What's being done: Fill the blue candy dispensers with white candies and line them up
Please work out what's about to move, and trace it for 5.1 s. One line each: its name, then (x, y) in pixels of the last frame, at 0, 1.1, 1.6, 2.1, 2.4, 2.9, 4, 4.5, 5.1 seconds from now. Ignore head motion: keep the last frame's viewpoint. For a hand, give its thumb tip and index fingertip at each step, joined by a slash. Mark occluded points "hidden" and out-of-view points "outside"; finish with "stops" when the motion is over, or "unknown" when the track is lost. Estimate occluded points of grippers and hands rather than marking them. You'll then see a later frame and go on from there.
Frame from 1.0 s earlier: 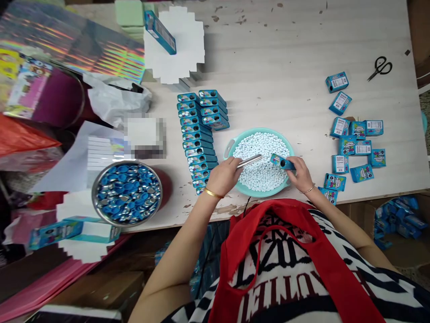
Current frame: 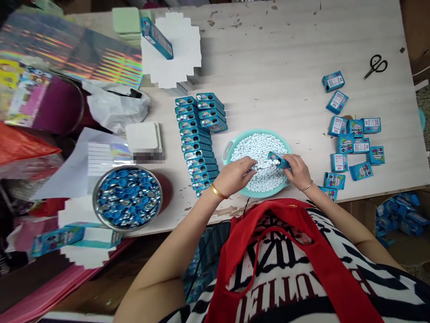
metal scoop: (262, 166) (264, 166) (261, 168) (262, 167) (253, 174) (264, 171) (268, 161) (216, 126) (247, 168)
blue candy dispenser: (279, 161) (295, 157) (278, 163) (276, 165) (288, 161) (292, 161) (264, 169) (220, 130) (216, 132)
blue candy dispenser: (339, 162) (339, 162) (339, 162) (339, 162) (339, 162) (339, 162) (339, 162) (338, 162) (319, 152)
left hand: (255, 172)/(256, 167) (263, 170)/(266, 164) (252, 174)/(255, 170) (250, 172)/(252, 172) (250, 179)/(251, 177) (255, 176)/(256, 171) (261, 173)/(262, 163) (216, 134)/(211, 128) (242, 174)/(242, 171)
right hand: (285, 167)/(280, 158) (296, 164)/(298, 155) (285, 170)/(280, 160) (283, 171)/(277, 162) (291, 168)/(290, 158) (294, 167)/(294, 158) (268, 175)/(269, 163) (332, 159)/(345, 155) (308, 161)/(325, 144)

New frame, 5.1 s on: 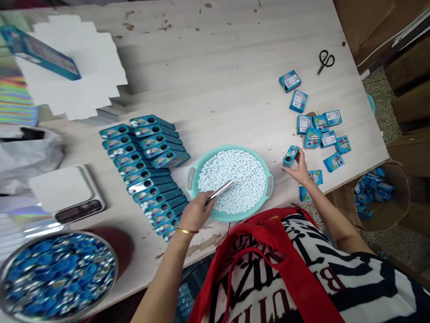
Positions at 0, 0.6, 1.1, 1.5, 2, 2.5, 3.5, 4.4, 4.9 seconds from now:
metal scoop: (220, 191) (244, 181) (236, 189) (238, 192) (216, 186) (240, 181) (229, 186) (235, 187) (229, 196)
blue candy dispenser: (291, 157) (282, 177) (266, 179) (249, 187) (259, 178) (266, 174) (250, 184) (262, 176) (244, 189)
left hand: (214, 200)/(215, 195) (247, 185)/(247, 179) (229, 199)/(228, 190) (226, 202)/(232, 191) (210, 193)/(211, 191) (237, 185)/(238, 181) (215, 197)/(217, 193) (227, 196)/(228, 188) (218, 199)/(233, 194)
right hand: (282, 167)/(295, 147) (284, 171)/(283, 167) (268, 182)/(266, 171) (259, 187)/(248, 180) (264, 181)/(259, 171) (269, 178)/(268, 167) (260, 185)/(250, 176) (268, 179)/(263, 170) (255, 190)/(242, 181)

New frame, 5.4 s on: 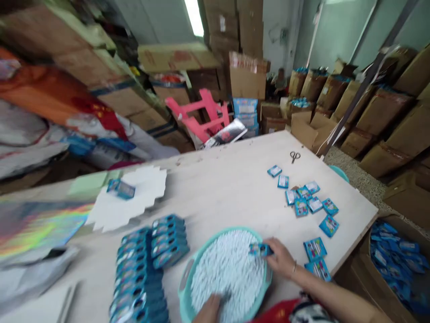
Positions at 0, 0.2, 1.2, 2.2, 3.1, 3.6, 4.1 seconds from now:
metal scoop: (224, 297) (239, 274) (235, 264) (176, 252) (224, 276) (209, 283) (110, 284)
blue candy dispenser: (261, 249) (268, 237) (247, 259) (174, 267) (177, 258) stops
blue candy dispenser: (314, 249) (314, 249) (314, 249) (309, 242) (302, 218) (290, 229) (267, 276)
left hand: (217, 311)/(227, 297) (242, 283)/(245, 279) (227, 277)/(231, 277) (177, 267)/(170, 262) (221, 290)/(219, 284) (206, 305)/(204, 299) (102, 307)/(104, 299)
right hand: (269, 256)/(261, 242) (268, 247)/(267, 235) (257, 262)/(246, 254) (289, 228)/(291, 221) (299, 218)/(302, 213) (301, 224)/(280, 234) (281, 257)/(261, 252)

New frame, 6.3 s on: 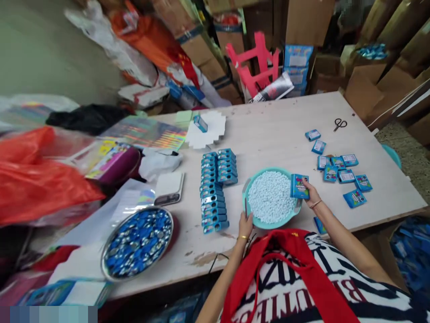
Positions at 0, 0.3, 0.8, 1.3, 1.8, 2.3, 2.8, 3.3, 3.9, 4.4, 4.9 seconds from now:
metal scoop: (246, 208) (261, 200) (276, 200) (283, 196) (284, 192) (289, 189) (280, 196) (284, 192) (291, 186) (281, 192) (286, 190)
blue candy dispenser: (300, 187) (311, 191) (312, 190) (313, 182) (300, 187) (295, 191) (309, 184) (307, 185) (296, 189) (313, 181) (305, 185)
left hand: (258, 208)/(254, 209) (263, 206)/(256, 200) (278, 203)/(277, 203) (285, 198)/(283, 194) (279, 196)/(279, 192) (284, 191)/(284, 193) (279, 198)/(281, 196) (279, 196)/(279, 193) (281, 188)/(281, 189) (281, 195)/(283, 192) (281, 193)/(281, 190)
right hand: (301, 179)/(299, 180) (313, 185)/(310, 186) (315, 184)/(311, 185) (312, 188)/(315, 183) (300, 193)/(299, 185) (298, 196)/(294, 189) (309, 189)/(311, 183) (307, 191)/(307, 184) (300, 196)/(297, 188) (312, 187)/(315, 181) (306, 191)/(305, 184)

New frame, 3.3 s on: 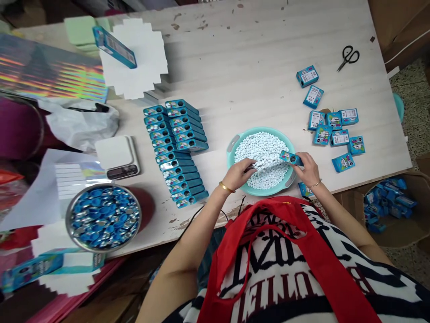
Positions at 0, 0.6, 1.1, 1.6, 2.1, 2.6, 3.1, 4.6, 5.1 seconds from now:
metal scoop: (263, 164) (269, 163) (263, 159) (264, 163) (269, 166) (261, 168) (263, 166) (195, 151) (225, 159)
blue candy dispenser: (291, 158) (277, 163) (299, 154) (288, 158) (277, 164) (293, 158) (287, 159) (198, 159) (198, 151)
blue candy dispenser: (307, 189) (307, 189) (307, 189) (307, 189) (307, 189) (307, 189) (307, 189) (308, 185) (318, 174)
left hand: (256, 170)/(257, 164) (255, 166)/(256, 166) (262, 162)/(264, 159) (257, 168)/(258, 163) (261, 168)/(262, 171) (260, 171)/(263, 168) (255, 173)/(256, 168) (197, 162)/(193, 157) (218, 168)/(219, 163)
right hand: (291, 164)/(292, 155) (282, 168)/(278, 160) (297, 160)/(302, 153) (290, 163)/(290, 155) (282, 170)/(278, 161) (293, 164)/(296, 156) (289, 165)/(289, 156) (311, 181)/(319, 185) (321, 170)/(329, 169)

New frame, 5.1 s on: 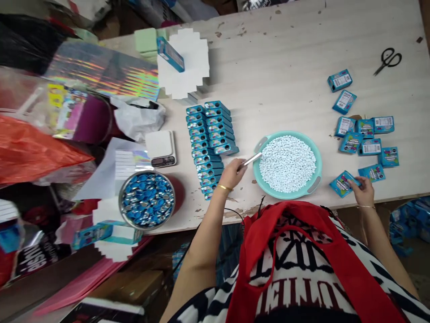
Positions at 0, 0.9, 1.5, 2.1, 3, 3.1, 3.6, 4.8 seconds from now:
metal scoop: (251, 160) (291, 170) (295, 172) (283, 163) (298, 168) (303, 169) hidden (301, 169)
blue candy dispenser: (344, 184) (332, 175) (313, 172) (334, 165) (319, 170) (318, 171) (327, 165) (315, 171)
left hand: (245, 167)/(245, 162) (285, 175)/(285, 170) (290, 174)/(291, 174) (282, 167)/(285, 165) (292, 171)/(292, 170) (295, 170)/(296, 170) unknown
right hand: (348, 180)/(355, 179) (320, 179)/(325, 169) (306, 176)/(304, 167) (327, 171)/(334, 163) (311, 174)/(309, 164) (309, 175)/(307, 165) (320, 172)/(324, 163) (309, 175)/(306, 165)

